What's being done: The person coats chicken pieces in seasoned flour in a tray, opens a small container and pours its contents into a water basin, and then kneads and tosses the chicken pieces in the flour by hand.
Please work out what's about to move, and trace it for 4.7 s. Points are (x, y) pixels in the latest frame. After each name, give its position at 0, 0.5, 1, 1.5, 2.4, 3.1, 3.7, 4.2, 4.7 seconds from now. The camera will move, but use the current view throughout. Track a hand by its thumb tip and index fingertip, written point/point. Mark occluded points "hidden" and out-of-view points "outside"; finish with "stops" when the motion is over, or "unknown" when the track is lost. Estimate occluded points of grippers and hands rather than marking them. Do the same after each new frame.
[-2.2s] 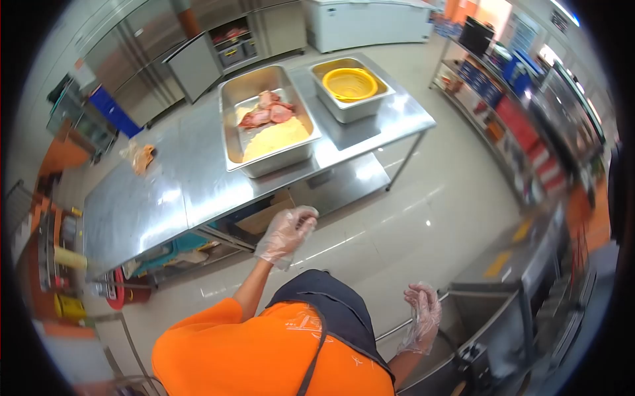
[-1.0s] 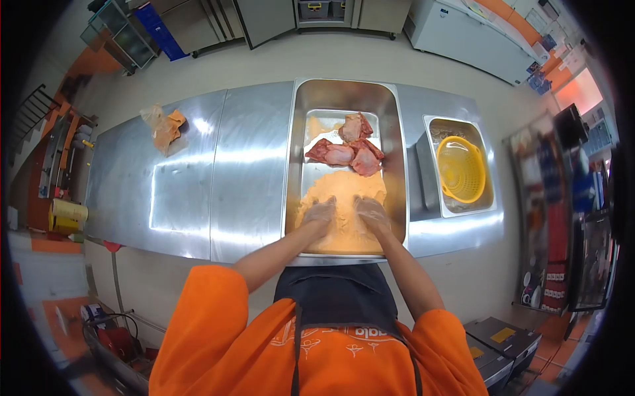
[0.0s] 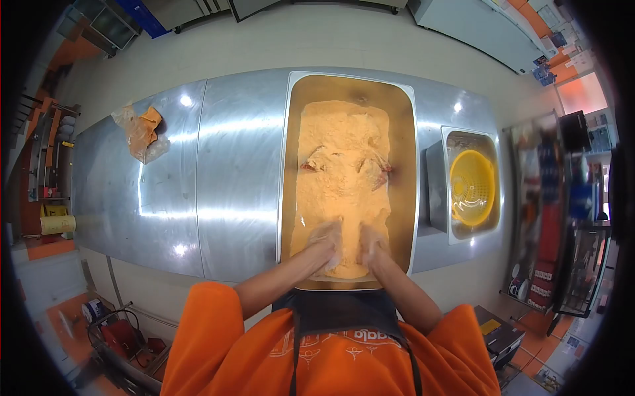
left hand: (339, 220)/(340, 227) (327, 203)/(320, 188) (308, 198)/(320, 187) (320, 207)/(326, 187) (351, 192)/(346, 176) (354, 206)/(379, 197) (305, 323)/(314, 294) outside outside
right hand: (366, 221)/(354, 226) (373, 111)/(377, 118) (333, 193)/(339, 193) (326, 122)/(324, 107) (380, 208)/(375, 189) (399, 191)/(393, 181) (364, 251)/(344, 212) (233, 379)/(224, 355) (136, 358)/(132, 348)

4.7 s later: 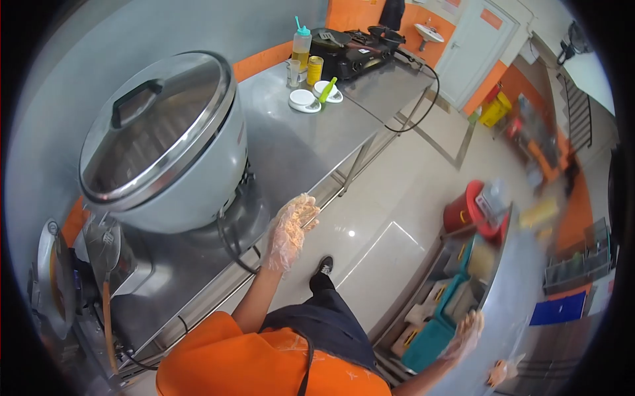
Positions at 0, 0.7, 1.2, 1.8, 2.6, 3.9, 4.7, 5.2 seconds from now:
small yellow tin can: (315, 71) (313, 63) (314, 62) (316, 64) (315, 64) outside hidden hidden
round gold tin lid: (316, 60) (314, 52) (313, 54) (314, 55) (314, 51) (306, 253) (261, 367) (282, 376)
left hand: (290, 207)/(304, 197) (314, 79)/(304, 80) (320, 60)/(306, 56) (321, 59)/(310, 56) (320, 59)/(310, 56) outside unknown
right hand: (477, 321)/(478, 312) (320, 56)/(319, 47) (319, 55)/(307, 50) (320, 57)/(308, 53) (319, 56)/(310, 49) (305, 251)/(294, 252) (254, 373)/(259, 368) (270, 380)/(277, 372)

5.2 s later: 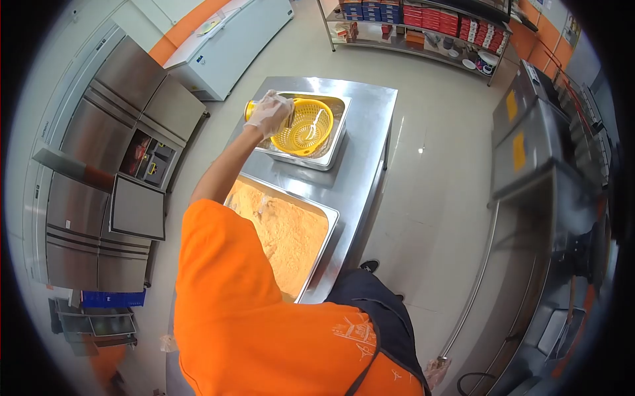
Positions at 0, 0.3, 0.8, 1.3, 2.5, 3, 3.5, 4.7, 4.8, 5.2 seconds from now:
round gold tin lid: (440, 361) (447, 357) (448, 354) (447, 356) (443, 365) (426, 382) outside (414, 393) stops
right hand: (452, 360)/(445, 361) (455, 356)/(448, 356) (458, 353)/(450, 356) (456, 354)/(449, 356) (447, 367)/(439, 363) (426, 382)/(419, 380) outside (419, 393)/(416, 388) (415, 395)/(413, 389) outside/(408, 392)

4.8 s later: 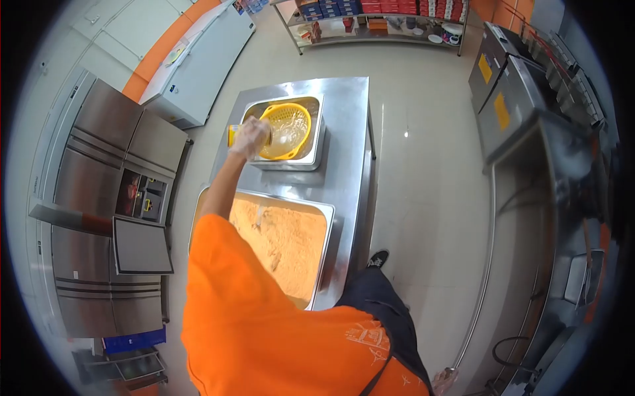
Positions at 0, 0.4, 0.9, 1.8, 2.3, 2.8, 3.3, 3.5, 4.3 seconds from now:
small yellow tin can: (246, 136) (249, 130) (296, 129) hidden hidden hidden hidden hidden hidden
round gold tin lid: (450, 371) (449, 372) outside hidden hidden hidden hidden hidden hidden
left hand: (262, 132)/(262, 130) (259, 130)/(252, 121) (323, 140)/(299, 129) unknown
right hand: (452, 374)/(449, 368) (441, 378)/(445, 372) outside unknown

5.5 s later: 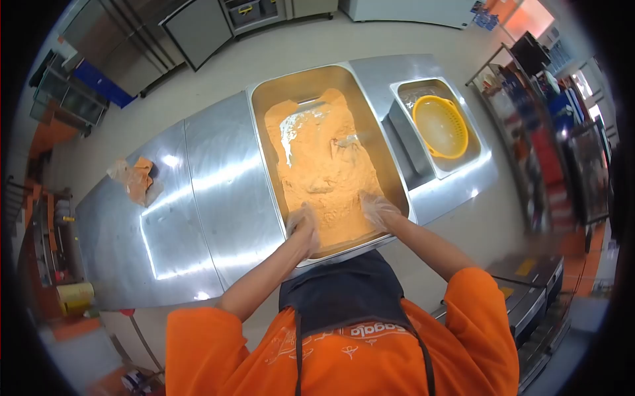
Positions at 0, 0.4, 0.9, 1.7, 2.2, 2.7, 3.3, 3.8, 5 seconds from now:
left hand: (306, 203)/(315, 211) (304, 167)/(301, 177) (310, 171)/(299, 180) (306, 192)/(302, 178) (312, 182)/(298, 168) (317, 188)/(306, 196) (320, 210)/(324, 220) (313, 227)/(321, 229) (313, 212)/(314, 193)
right hand: (362, 198)/(365, 199) (350, 135)/(347, 136) (331, 139)/(336, 137) (303, 165)/(292, 161) (338, 180)/(342, 178) (348, 194)/(350, 199) (357, 202)/(350, 205) (359, 218)/(363, 221) (318, 205)/(327, 204)

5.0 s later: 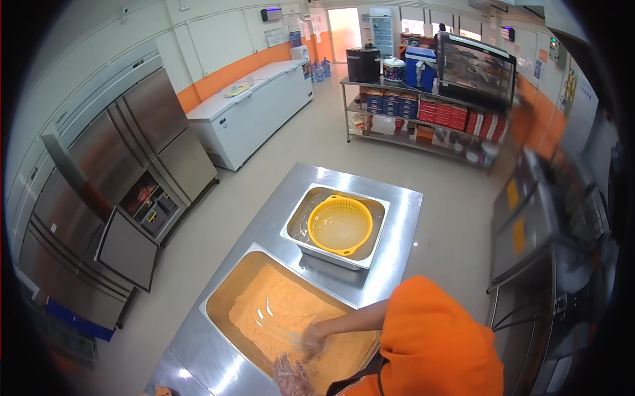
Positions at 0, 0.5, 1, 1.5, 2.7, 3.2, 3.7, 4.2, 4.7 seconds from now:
left hand: (301, 365)/(290, 354) (300, 350)/(298, 348) (293, 360)/(303, 362) (279, 356)/(290, 355) (303, 370)/(291, 357) (306, 370)/(291, 358) (292, 352)/(278, 351) (321, 356)/(313, 353) (305, 355)/(303, 354)
right hand: (304, 355)/(310, 348) (322, 332)/(326, 331) (331, 323)/(331, 324) (326, 313)/(325, 314) (275, 307)/(275, 305) (286, 344)/(286, 343) (275, 318)/(281, 317) (317, 330)/(319, 328) (322, 325)/(321, 322)

